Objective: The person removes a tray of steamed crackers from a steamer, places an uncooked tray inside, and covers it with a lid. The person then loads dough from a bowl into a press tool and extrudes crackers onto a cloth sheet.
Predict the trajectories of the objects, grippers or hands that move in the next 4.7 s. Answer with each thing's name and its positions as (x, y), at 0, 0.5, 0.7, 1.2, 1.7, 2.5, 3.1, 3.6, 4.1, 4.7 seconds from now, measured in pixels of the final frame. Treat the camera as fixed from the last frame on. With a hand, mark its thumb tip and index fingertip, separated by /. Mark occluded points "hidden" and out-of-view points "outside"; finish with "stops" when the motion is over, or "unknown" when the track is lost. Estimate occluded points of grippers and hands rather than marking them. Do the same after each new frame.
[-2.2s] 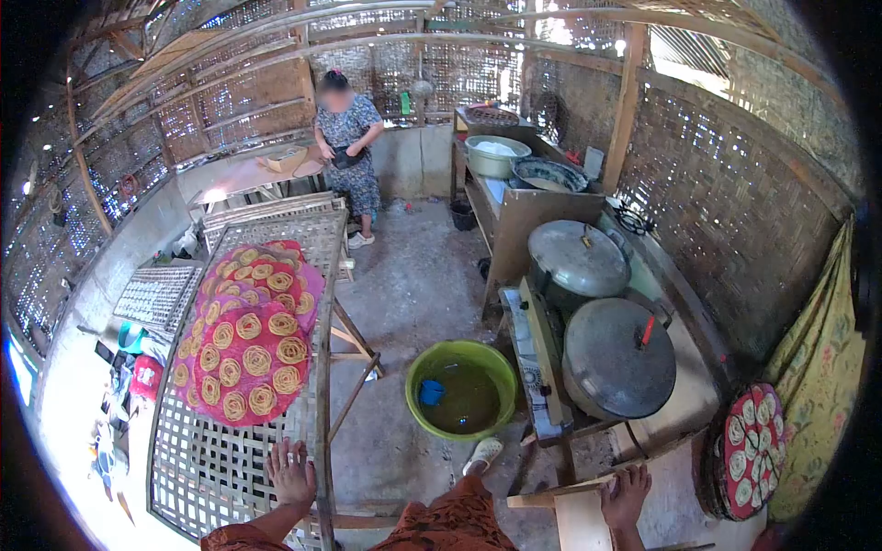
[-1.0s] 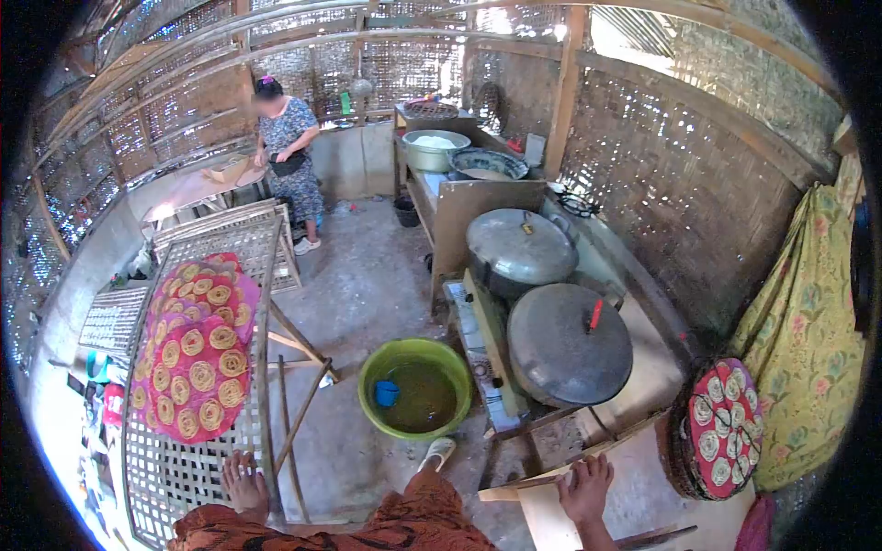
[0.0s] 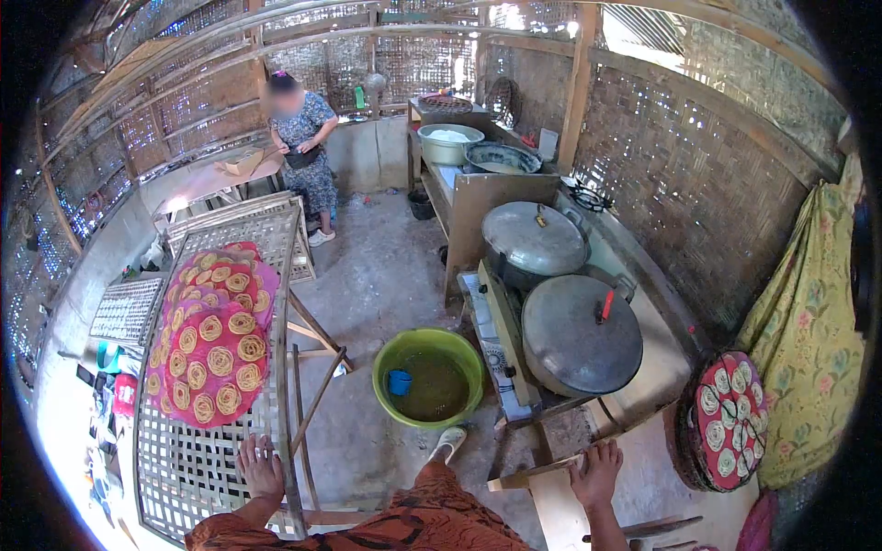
large metal lid with red handle: (582, 335) (582, 335) (582, 335) (582, 335) (583, 331) (603, 226) (552, 201) (547, 212) (520, 204) (518, 211)
left hand: (275, 461)/(262, 440) (274, 461)/(262, 439) (269, 457)/(264, 440) (518, 332)/(525, 320) (614, 294)/(617, 304) (597, 177)/(595, 186) (559, 173)/(556, 179) (542, 168)/(546, 169) (520, 152)/(521, 165) (530, 170)/(530, 180)
right hand: (572, 465)/(588, 452) (572, 463)/(590, 451) (576, 462)/(592, 450) (577, 454)/(590, 450) (579, 439)/(590, 438) (588, 434)/(596, 436) (586, 438)/(596, 436) (590, 441)/(594, 444) (587, 448)/(593, 450) (592, 439)/(596, 442)

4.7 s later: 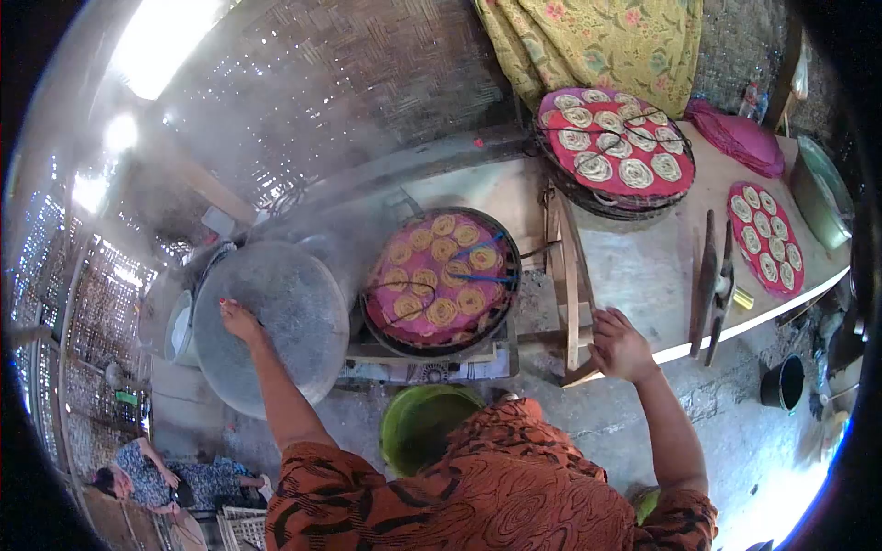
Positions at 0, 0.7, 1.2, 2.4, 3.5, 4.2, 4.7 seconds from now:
large metal lid with red handle: (270, 329) (299, 275) (300, 273) (409, 156) stops
steamed cracker tray stack with blue cord: (440, 282) (440, 282) (440, 282) (431, 275) (417, 264) (428, 287) (573, 268)
round woven bamboo tray: (440, 280) (440, 280) (440, 280) (433, 273) (420, 264) (415, 287) (535, 295)
pink cloth with yellow steamed crackers: (436, 277) (436, 277) (436, 277) (432, 271) (417, 260) (400, 283) (440, 383)
left hand: (223, 299)/(236, 300) (270, 259)/(274, 259) (272, 254)/(276, 257) (394, 298)/(392, 294) (300, 248)/(321, 253) (114, 357)/(171, 360) unknown
right hand: (594, 348)/(600, 343) (585, 341)/(588, 336) (581, 339)/(583, 331) (475, 234)/(480, 237) (468, 180)/(464, 185) (428, 40)/(416, 53) (378, 57)/(360, 81)

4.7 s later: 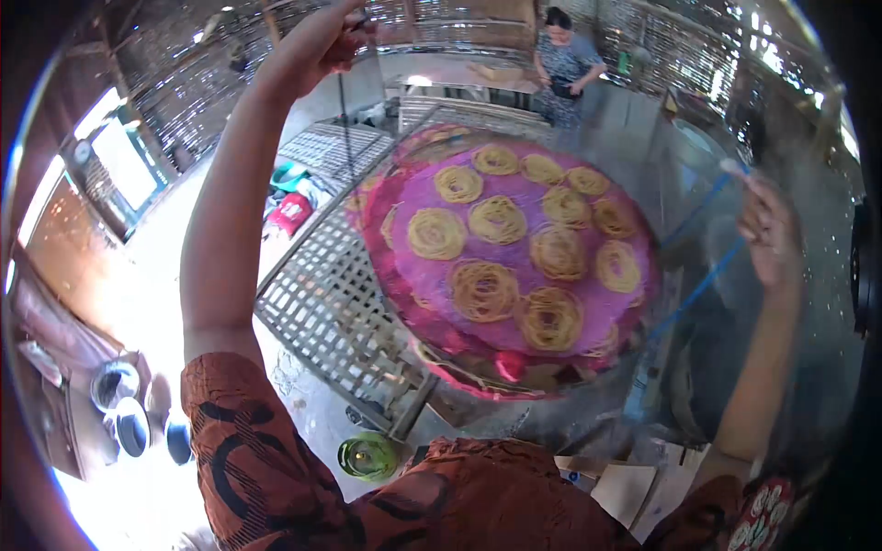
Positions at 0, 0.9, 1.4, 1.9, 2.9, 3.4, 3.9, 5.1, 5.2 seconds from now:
steamed cracker tray stack with blue cord: (507, 273) (286, 316) (303, 335) stops
round woven bamboo tray: (513, 262) (277, 308) (307, 313) (246, 258) (368, 175) (461, 325) (271, 462) hidden hidden
pink cloth with yellow steamed crackers: (513, 248) (284, 302) (312, 301) (255, 245) (350, 136) (367, 160) stops
left hand: outside/(372, 34) (164, 232)/(180, 239) (229, 319)/(237, 316) (189, 263)/(198, 258) (164, 213)/(175, 189) (239, 330)/(246, 300) (268, 342)/(292, 342) outside (202, 542)/(217, 550)
right hand: (754, 177)/(732, 168) (489, 281)/(478, 280) (418, 331)/(421, 324) (377, 262)/(382, 246) (485, 162)/(486, 155) (551, 457)/(586, 419) (227, 536)/(269, 544) unknown

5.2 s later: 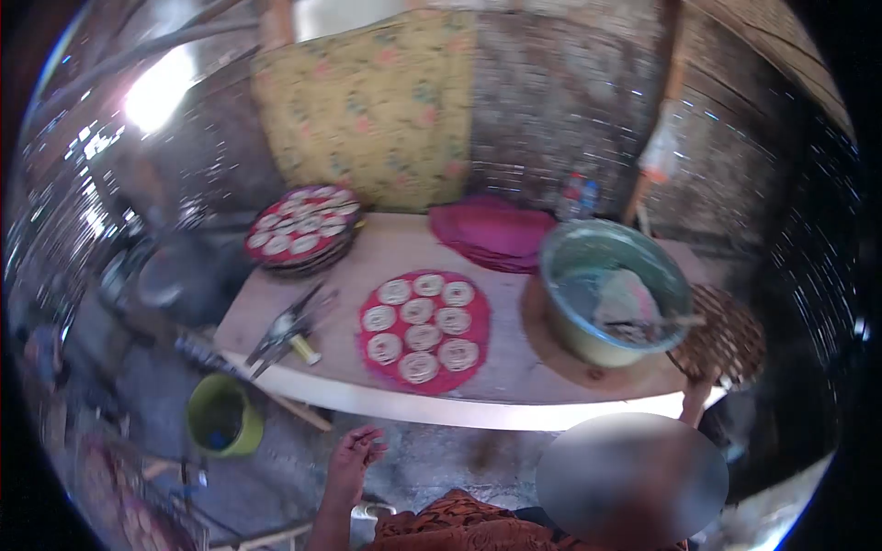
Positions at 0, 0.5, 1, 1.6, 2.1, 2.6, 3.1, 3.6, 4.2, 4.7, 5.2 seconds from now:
raw cracker tray stack with black cords: (303, 227) (303, 227) (303, 227) (303, 227) (304, 231) (298, 229) (292, 226) (264, 217) (193, 252) (209, 281) (224, 297)
left hand: (363, 441)/(367, 428) (345, 542)/(344, 542) (261, 472)/(259, 473) (238, 455)/(240, 458) (179, 343)/(182, 343) (248, 225)/(249, 223) (253, 197)/(254, 193) (202, 162)/(207, 154) (138, 188)/(145, 184) (149, 246)/(152, 243) (162, 250)/(168, 249)
right hand: (709, 370)/(708, 357) (620, 440)/(620, 442) (360, 455)/(370, 462) (265, 227)/(269, 227) (304, 211)/(311, 208) (318, 199)/(323, 199) (327, 154)/(339, 158) (292, 126)/(307, 128) (209, 145)/(221, 149) (214, 205)/(219, 215) (215, 241)/(220, 243)

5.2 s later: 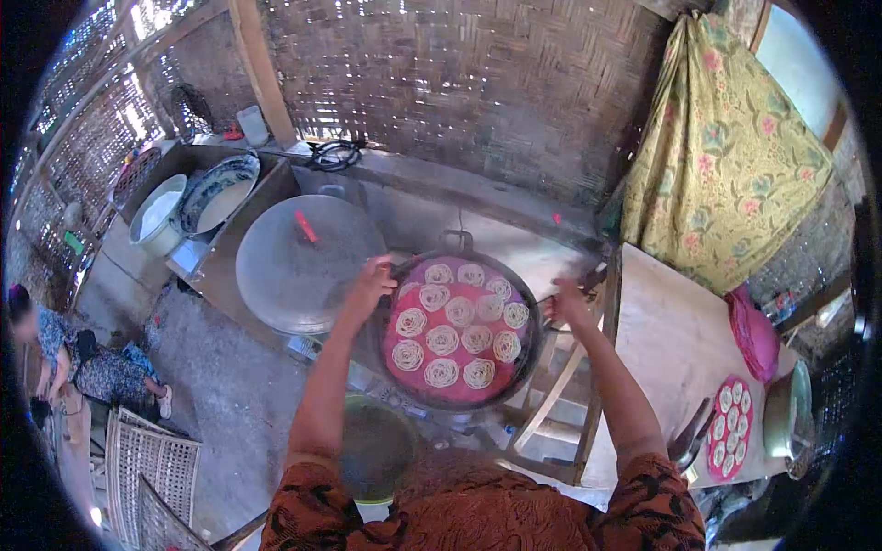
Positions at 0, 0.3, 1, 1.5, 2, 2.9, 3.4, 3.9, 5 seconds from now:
large metal lid with red handle: (310, 263) (310, 263) (318, 260) (399, 252) (472, 330) (486, 317) (521, 312) (507, 321) (473, 335)
left hand: (389, 270)/(391, 260) (467, 273)/(466, 264) (301, 214)/(305, 218) (373, 207)/(376, 216) (475, 274)/(475, 282) (488, 256)/(487, 266) (528, 246)/(523, 259) (515, 260)/(511, 272) (482, 288)/(481, 296)
right hand: (551, 287)/(546, 284) (508, 286)/(507, 282) (746, 503)/(741, 497) (693, 549)/(686, 543) outside outside outside outside outside

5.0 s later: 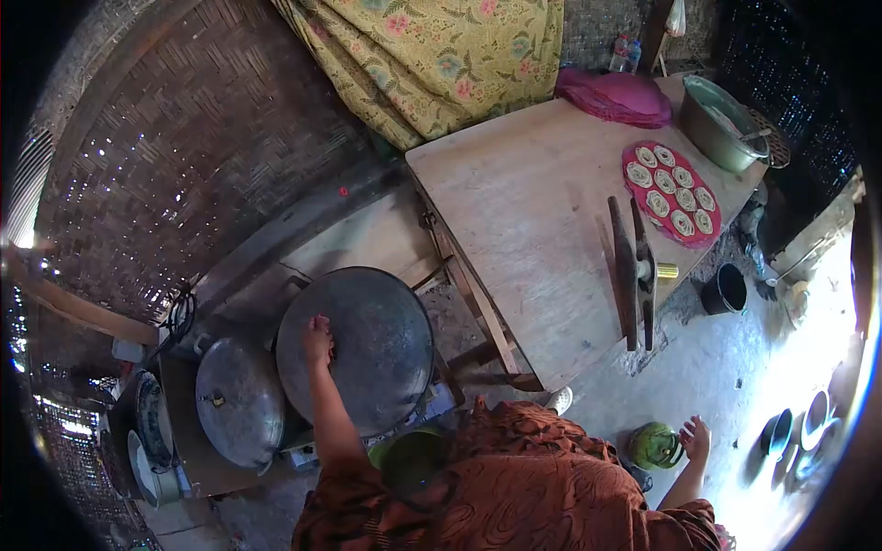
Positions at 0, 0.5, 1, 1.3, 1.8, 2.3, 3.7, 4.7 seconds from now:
pink cloth with ten raw crackers: (671, 193) (671, 193) (671, 193) (671, 193) (671, 193) (674, 193) (491, 175) (610, 113)
empty pink mesh cloth: (615, 96) (615, 96) (615, 96) (615, 96) (615, 96) (615, 96) (615, 96) (654, 78)
left hand: (319, 316)/(326, 321) (320, 325)/(322, 322) (356, 411)/(333, 414) (521, 317)/(507, 310) (698, 185)/(691, 172) (629, 188)/(620, 186) (422, 186)/(407, 183) (674, 206)/(658, 188)
right hand: (699, 415)/(693, 418) (683, 410)/(681, 411) (667, 340)/(668, 345) (736, 253)/(735, 257) (721, 187)/(718, 186) (703, 179)/(702, 185) (569, 119)/(568, 118) (689, 84)/(685, 80)

